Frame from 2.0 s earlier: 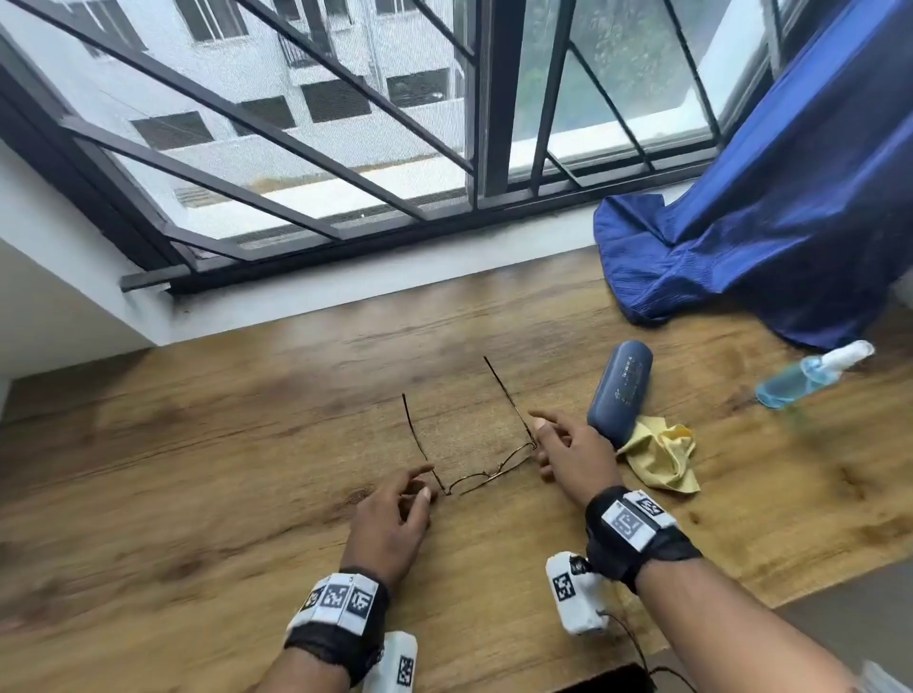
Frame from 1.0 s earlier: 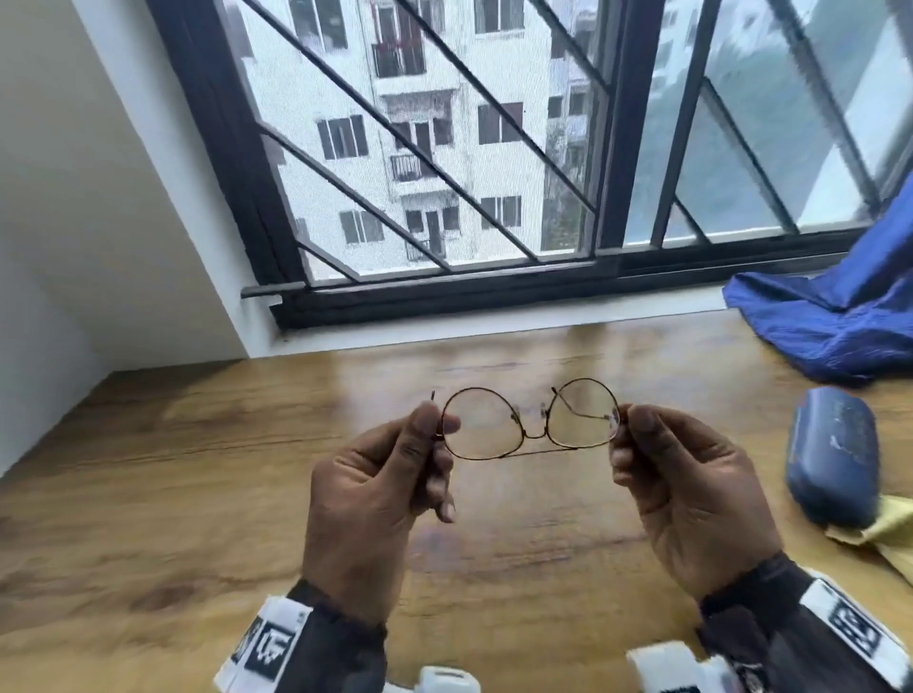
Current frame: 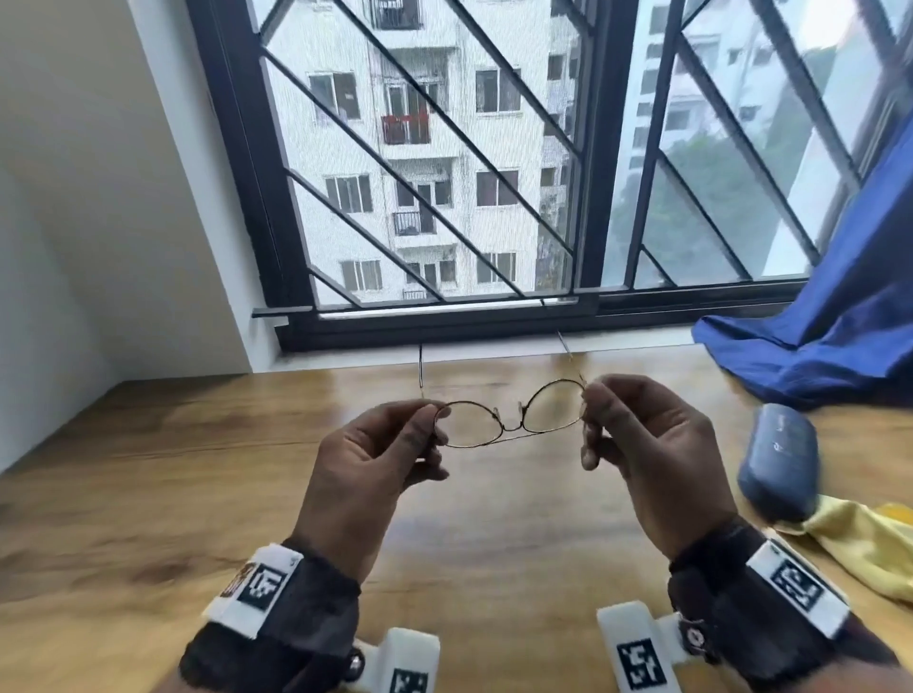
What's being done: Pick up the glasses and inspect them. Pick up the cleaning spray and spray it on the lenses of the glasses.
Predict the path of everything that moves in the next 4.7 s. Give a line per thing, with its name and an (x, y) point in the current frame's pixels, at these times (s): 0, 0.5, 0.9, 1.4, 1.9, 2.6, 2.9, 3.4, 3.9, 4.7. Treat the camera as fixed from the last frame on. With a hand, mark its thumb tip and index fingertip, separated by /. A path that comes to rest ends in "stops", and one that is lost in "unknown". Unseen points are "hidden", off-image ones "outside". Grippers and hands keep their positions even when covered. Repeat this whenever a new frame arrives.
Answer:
wire-rimmed glasses: (511, 419) (491, 416) (489, 426) (501, 472) (496, 501) (485, 507) stops
blue spray bottle: outside outside outside outside outside outside outside (559, 437) (515, 530) (539, 514)
small clear bottle cap: outside outside outside outside outside outside outside (496, 329) (447, 428) hidden
left hand: (430, 422)/(445, 410) (428, 425)/(422, 411) (422, 421)/(416, 405) (433, 461)/(426, 462) (426, 453)/(433, 465) (491, 447)/(498, 441) (470, 454)/(485, 430) (415, 388)/(445, 364) (424, 398)/(456, 394) (339, 427)/(330, 417)
right hand: (598, 397)/(587, 400) (575, 421)/(573, 400) (574, 412)/(567, 405) (559, 454)/(560, 460) (562, 463)/(553, 472) outside outside (510, 425)/(534, 422) (467, 475)/(458, 511) (494, 491)/(491, 499)

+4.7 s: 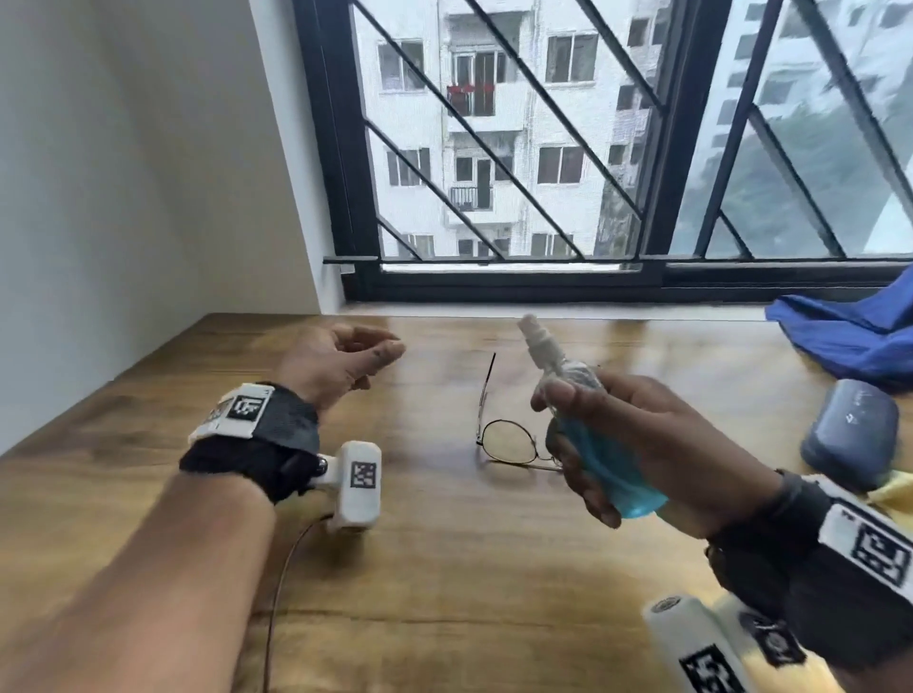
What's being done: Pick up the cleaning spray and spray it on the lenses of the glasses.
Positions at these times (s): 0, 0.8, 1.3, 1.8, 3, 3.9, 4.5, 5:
wire-rimmed glasses: (522, 443) (522, 443) (571, 440) (471, 273) (526, 313) (510, 309) (470, 290) (452, 262)
blue spray bottle: (593, 429) (652, 370) (709, 345) (670, 388) (722, 338) (676, 335) (657, 365) (659, 399)
left hand: (404, 355)/(394, 347) (479, 368)/(459, 343) (562, 457)/(553, 435) (493, 283)/(488, 281) (554, 320)/(535, 337) (534, 317)/(518, 330) (493, 291)/(486, 302) (462, 274)/(473, 284)
right hand: (554, 396)/(546, 418) (633, 322)/(607, 342) (711, 288)/(665, 309) (661, 308)/(582, 331) (692, 298)/(704, 195) (626, 353)/(630, 255) (606, 369)/(616, 263) (608, 371)/(602, 269)

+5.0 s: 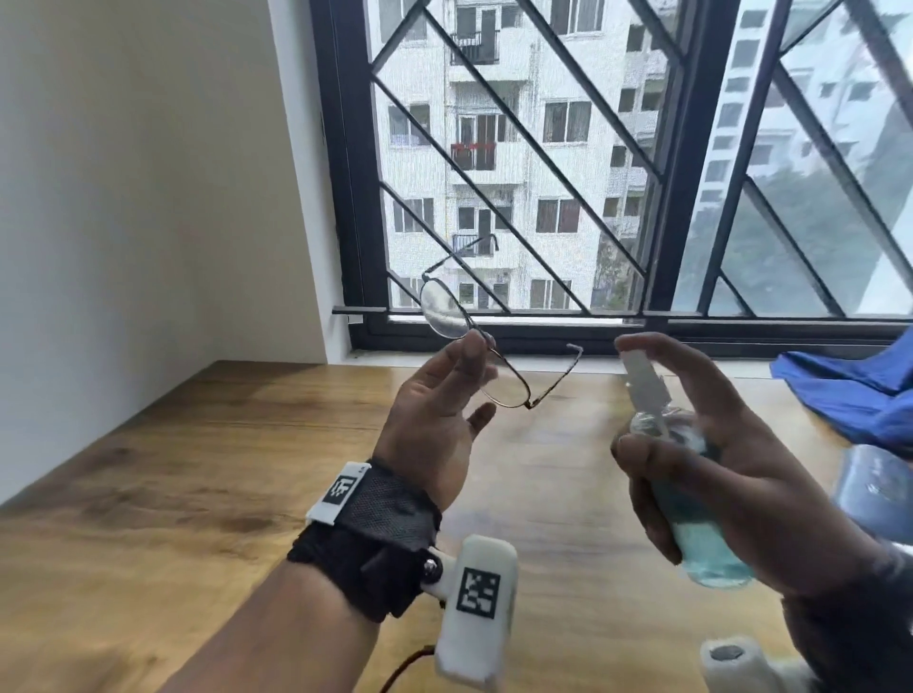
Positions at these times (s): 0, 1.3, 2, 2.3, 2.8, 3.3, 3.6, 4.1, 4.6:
wire-rimmed glasses: (476, 343) (508, 351) (588, 454) (578, 490) (538, 497) stops
blue spray bottle: (683, 479) (698, 470) (735, 430) (712, 444) (620, 524) (617, 541) (627, 560) (653, 576) (708, 421)
small clear bottle cap: hidden hidden hidden hidden hidden (480, 415) (521, 450) (554, 455) (725, 346)
left hand: (479, 343)/(488, 350) (497, 365)/(510, 362) (576, 469)/(552, 460) (563, 480)/(539, 467) (413, 471)/(415, 446) (468, 421)/(486, 411) (522, 451)/(536, 431) (537, 462)/(552, 433) (482, 423)/(489, 392)
right hand: (628, 447)/(619, 343) (636, 433)/(637, 346) (697, 386)/(734, 324) (667, 404)/(698, 337) (587, 510)/(582, 391) (566, 539)/(561, 397) (557, 554)/(537, 419) (563, 532)/(529, 419) (679, 419)/(697, 354)

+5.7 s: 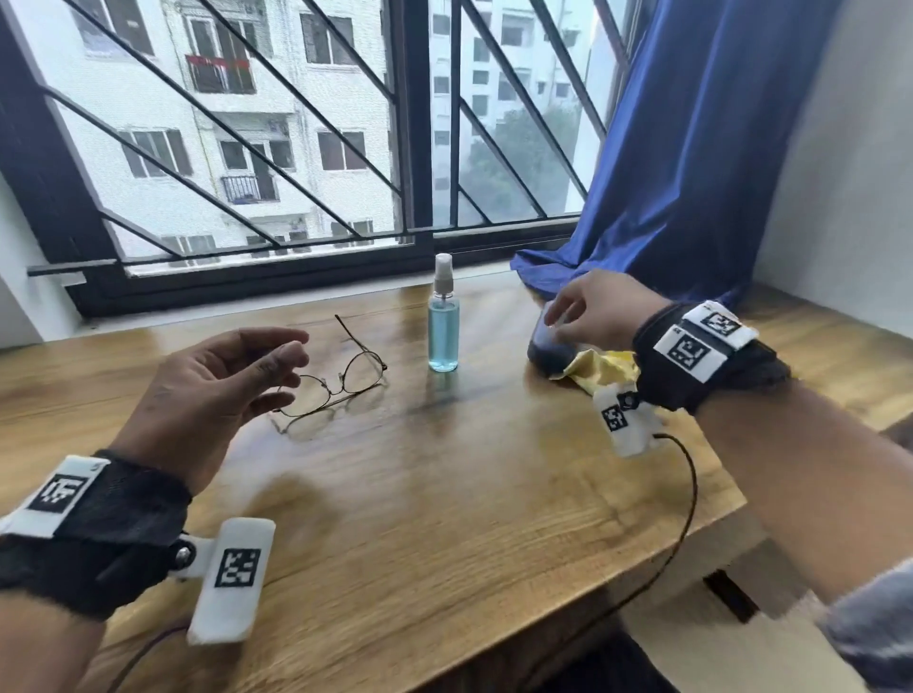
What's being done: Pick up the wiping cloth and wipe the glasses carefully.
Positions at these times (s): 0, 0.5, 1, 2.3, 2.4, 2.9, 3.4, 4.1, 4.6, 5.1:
wire-rimmed glasses: (334, 386) (334, 386) (334, 386) (334, 386) (334, 386) (334, 386) (352, 378) (231, 271) (243, 295) (276, 303)
yellow wiping cloth: (599, 370) (532, 329) (279, 347) (289, 428) (280, 418) (404, 287) (444, 267) (392, 286) (331, 234) (358, 287)
left hand: (289, 358)/(300, 338) (283, 344)/(301, 337) (267, 327)/(294, 332) (268, 330)/(282, 300) (270, 332)/(284, 302) (264, 333)/(264, 318) (351, 397)/(327, 382) (260, 295)/(255, 292) (271, 319)/(272, 321) (303, 324)/(304, 331)
right hand: (551, 338)/(548, 324) (511, 299)/(533, 318) (289, 336)/(314, 330) (296, 420)/(285, 423) (294, 422)/(285, 419) (416, 215)/(404, 233) (403, 251)/(398, 229) (369, 284)/(356, 272) (339, 263)/(324, 258) (375, 306)/(383, 306)

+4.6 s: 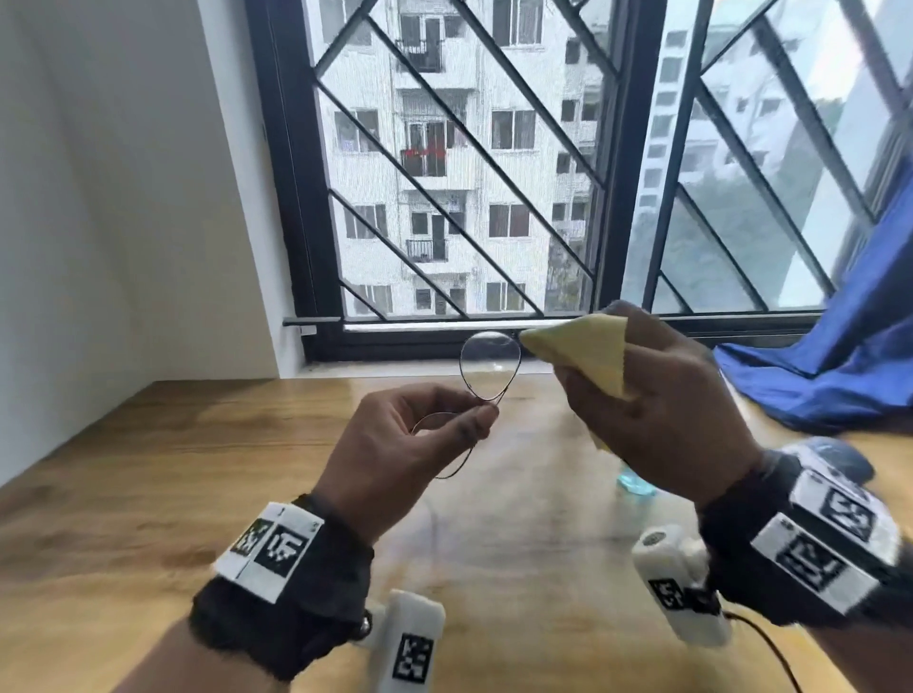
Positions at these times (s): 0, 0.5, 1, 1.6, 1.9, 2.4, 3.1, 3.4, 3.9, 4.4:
wire-rimmed glasses: (474, 400) (510, 419) (514, 421) (525, 428) (521, 435) (528, 439) (528, 432) (509, 466) (516, 419) (520, 449)
yellow wiping cloth: (588, 354) (590, 408) (582, 432) (587, 452) (594, 420) (587, 446) (592, 423) (587, 429) (600, 432) (590, 425)
left hand: (486, 420)/(484, 420) (524, 437)/(519, 441) (530, 446)/(522, 444) (543, 458)/(533, 458) (545, 459)/(534, 462) (549, 466)/(545, 464) (544, 456)/(533, 455) (560, 468)/(551, 467) (532, 443)/(526, 438) (549, 459)/(543, 452)
right hand: (566, 371)/(552, 364) (592, 420)/(600, 421) (586, 448)/(573, 441) (590, 469)/(597, 468) (598, 462)/(613, 460) (615, 469)/(633, 474) (615, 455)/(637, 463) (608, 459)/(622, 463) (616, 452)/(632, 455) (610, 460)/(624, 461)

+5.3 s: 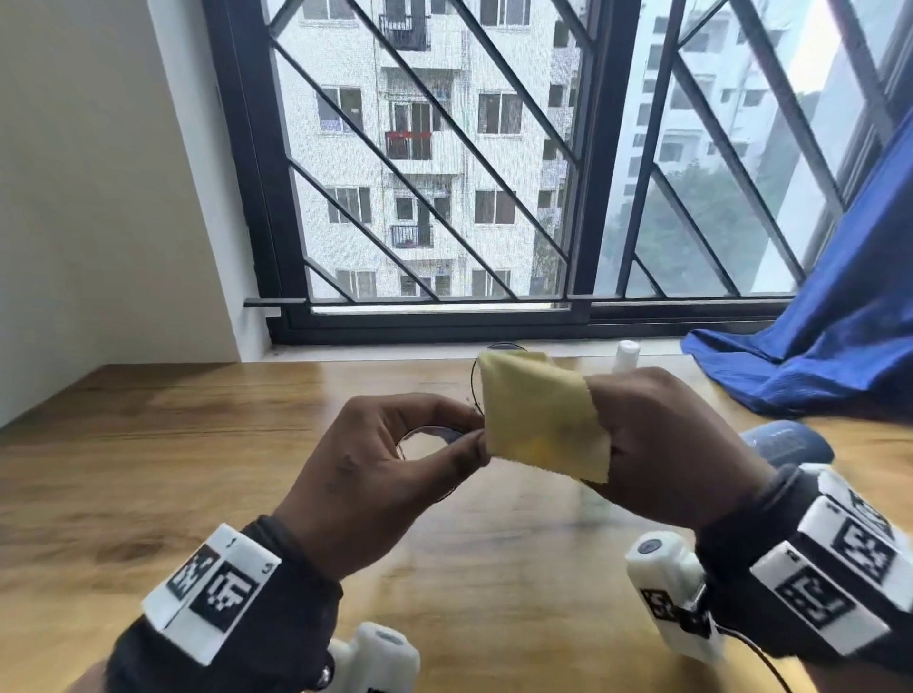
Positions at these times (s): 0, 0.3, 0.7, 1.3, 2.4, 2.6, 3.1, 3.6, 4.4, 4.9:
wire-rimmed glasses: (456, 433) (457, 434) (454, 438) (467, 412) (460, 404) (470, 408) (466, 409) (419, 377) (465, 413) (463, 393)
yellow wiping cloth: (544, 416) (547, 414) (541, 428) (555, 426) (572, 394) (572, 387) (547, 417) (554, 399) (541, 418) (561, 411)
left hand: (490, 447)/(491, 442) (500, 451)/(498, 448) (501, 451)/(501, 449) (491, 441)/(485, 434) (486, 433)/(481, 432) (486, 440)/(482, 436) (483, 436)/(483, 437) (399, 344)/(452, 365) (446, 399)/(486, 411) (439, 392)/(490, 389)
right hand: (555, 449)/(569, 449) (555, 443)/(558, 445) (549, 455)/(548, 451) (572, 439)/(579, 443) (576, 420)/(587, 426) (573, 408)/(582, 413) (557, 441)/(560, 436) (557, 415)/(546, 408) (520, 444)/(502, 415) (540, 435)/(547, 447)

